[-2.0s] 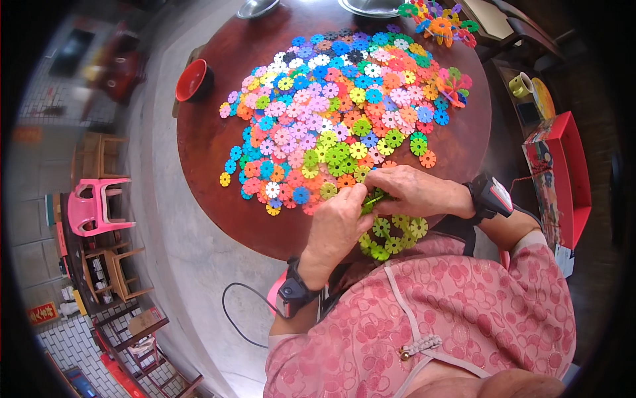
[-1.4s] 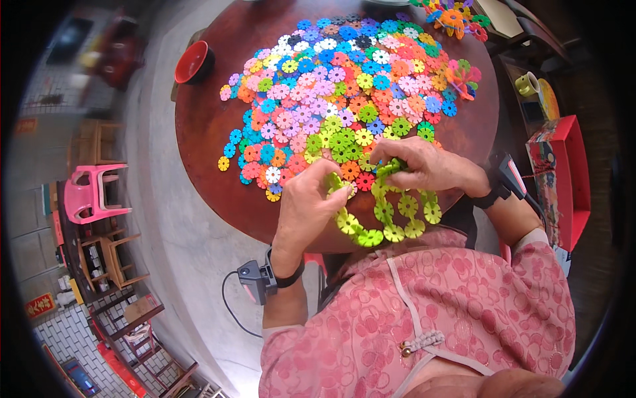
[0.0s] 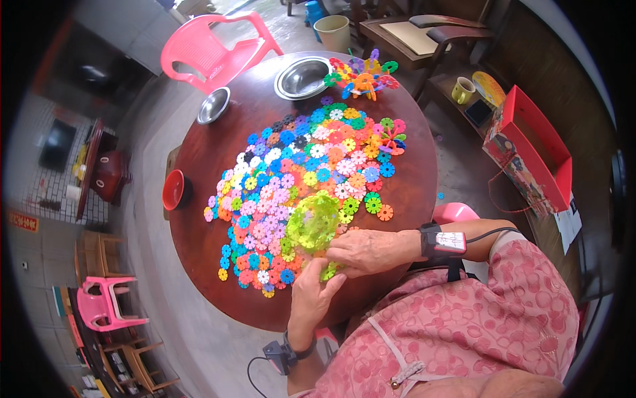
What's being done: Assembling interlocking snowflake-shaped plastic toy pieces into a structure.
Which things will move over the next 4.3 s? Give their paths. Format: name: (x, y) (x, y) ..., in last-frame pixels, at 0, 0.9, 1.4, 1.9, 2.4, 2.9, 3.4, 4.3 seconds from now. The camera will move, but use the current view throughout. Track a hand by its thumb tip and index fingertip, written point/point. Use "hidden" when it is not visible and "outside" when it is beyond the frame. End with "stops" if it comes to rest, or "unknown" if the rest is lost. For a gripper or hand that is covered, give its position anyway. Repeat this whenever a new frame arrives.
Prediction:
small lime-green snowflake cluster: (330, 270) (348, 266) (328, 244) (336, 262) (346, 265) (351, 250) (338, 228) (338, 259)
left hand: (343, 271)/(329, 259) (323, 275)/(332, 288) (309, 260)/(298, 249) (342, 266)/(329, 254) (359, 268)/(342, 261) (350, 274)/(345, 273) (309, 257)/(291, 242) (340, 263)/(341, 252)
right hand: (340, 275)/(337, 259) (347, 267)/(347, 267) (339, 250)/(328, 239) (344, 265)/(336, 251) (353, 268)/(350, 255) (357, 257)/(353, 246) (345, 238)/(338, 221) (352, 264)/(342, 250)

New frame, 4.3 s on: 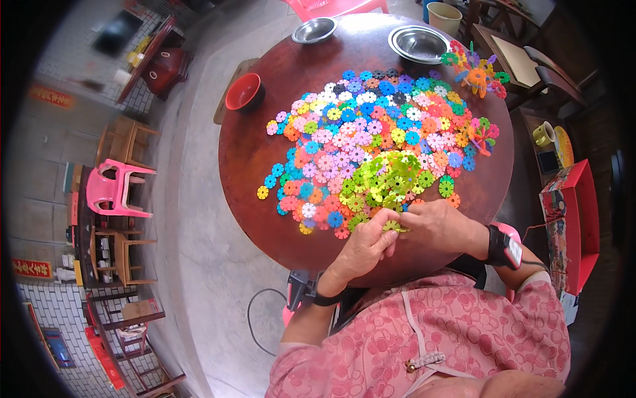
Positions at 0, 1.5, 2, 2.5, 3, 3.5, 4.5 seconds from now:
small lime-green snowflake cluster: (395, 225) (403, 234) (403, 234) (403, 235) (411, 212) (394, 227) hidden
left hand: (396, 230)/(400, 220) (401, 234)/(395, 234) (403, 238)/(400, 237) (396, 233)/(397, 232) (386, 218)/(383, 214) (402, 232)/(391, 216) (359, 200)/(354, 179)
right hand: (405, 236)/(403, 218) (404, 248)/(415, 228) (403, 233)/(409, 230) (398, 230)/(401, 229) (404, 209)/(411, 208) (397, 234)/(399, 222) (423, 164)/(424, 151)

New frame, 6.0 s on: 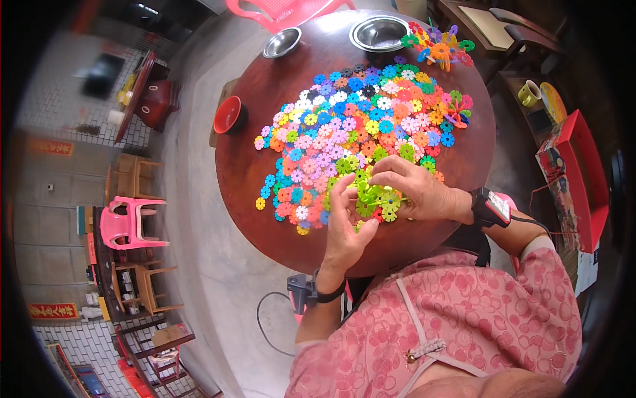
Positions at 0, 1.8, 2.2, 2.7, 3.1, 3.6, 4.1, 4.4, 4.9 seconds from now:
large lime-green snowflake assembly: (376, 193) (383, 221) (401, 164) (407, 163) stops
short lime-green snowflake chain: hidden hidden (371, 214) (377, 210) (389, 229) (365, 209) (375, 205) (383, 220) (349, 198)
left hand: (375, 211)/(354, 176) (356, 214)/(346, 194) (358, 200)/(349, 185) (390, 213)/(375, 189) (390, 229)/(385, 212) (360, 210)/(348, 186) (377, 206)/(378, 186) (394, 219)/(386, 203) (362, 197)/(352, 188)
right hand: (395, 200)/(375, 178) (394, 206)/(399, 204) (393, 164)/(391, 151) (384, 211)/(380, 194) (390, 226)/(389, 216) (388, 180)/(386, 166) (384, 209)/(383, 196) (385, 213)/(387, 208) (396, 154)/(398, 163)

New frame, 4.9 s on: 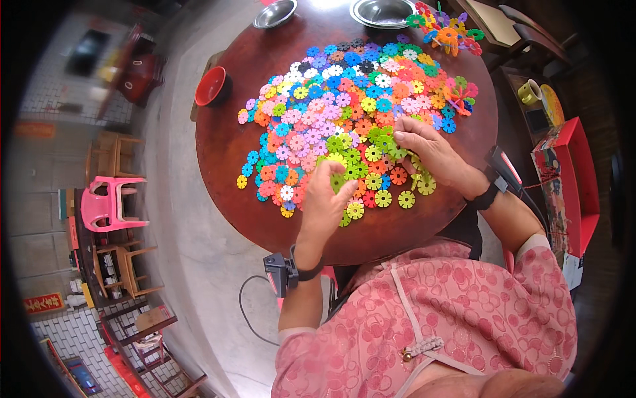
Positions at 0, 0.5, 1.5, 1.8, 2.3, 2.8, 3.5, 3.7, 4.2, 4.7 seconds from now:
short lime-green snowflake chain: (339, 181) (373, 171) (380, 214) (385, 194) (382, 202) (335, 185) (377, 199) (374, 194) (378, 197) hidden
left hand: (353, 180)/(343, 170) (371, 173)/(367, 164) (374, 205)/(376, 214) (378, 189)/(379, 203) (375, 193)/(380, 207) (345, 182)/(335, 169) (381, 205)/(375, 199) (373, 198)/(375, 197) (379, 196)/(375, 197) (383, 197)/(386, 200)
right hand: (395, 137)/(396, 146) (380, 166)/(380, 170) (378, 219)/(376, 207) (381, 201)/(388, 190) (381, 200)/(393, 207) (382, 177)/(383, 183) (377, 203)/(385, 202) (376, 192)/(386, 200) (377, 211)/(383, 191) (381, 211)/(382, 193)

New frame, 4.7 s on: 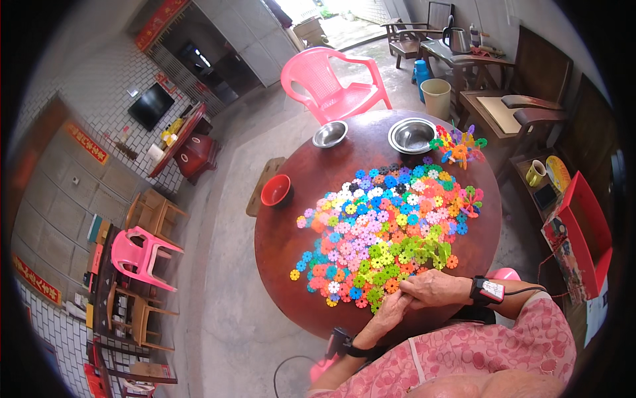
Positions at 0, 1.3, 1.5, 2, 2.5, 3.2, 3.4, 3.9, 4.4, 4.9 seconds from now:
large lime-green snowflake assembly: (428, 251) (428, 251) (428, 251) (428, 251) (428, 251) (425, 249) (435, 240) stops
small lime-green snowflake cluster: hidden hidden hidden hidden hidden hidden hidden (402, 283) (409, 296) (414, 290)
left hand: (410, 291)/(413, 295) (408, 294)/(410, 287) (413, 298)/(416, 292) (392, 286)/(395, 287) (376, 283)/(365, 253) (383, 279)/(386, 272) (386, 281)/(389, 275) (396, 285)/(396, 285) (403, 291)/(411, 297) (402, 298)/(410, 308)
right hand: (408, 302)/(410, 287) (410, 294)/(409, 287) (411, 296)/(409, 292) (412, 278)/(415, 273) (423, 251)/(417, 225) (422, 251)/(424, 241) (421, 261)/(418, 254) (407, 289)/(409, 278) (406, 306)/(410, 290) (415, 304)/(411, 290)

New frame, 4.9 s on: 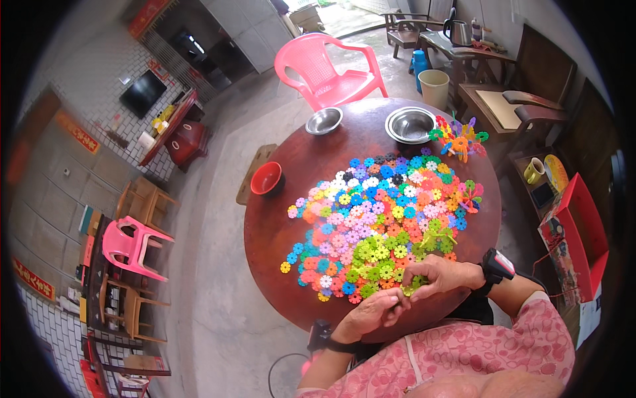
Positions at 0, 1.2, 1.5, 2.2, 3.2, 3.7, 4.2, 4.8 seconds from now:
left hand: (398, 295)/(406, 305) (400, 293)/(406, 295) (401, 286)/(406, 293) (400, 286)/(405, 299) (397, 286)/(403, 283) (406, 300)/(411, 290) (403, 289)/(407, 296) (406, 295)/(407, 303)
right hand: (412, 302)/(408, 287) (403, 289)/(408, 288) (402, 295)/(407, 284) (401, 302)/(404, 285) (405, 290)/(407, 281) (406, 297)/(404, 294) (405, 301)/(409, 288) (407, 307)/(400, 298)

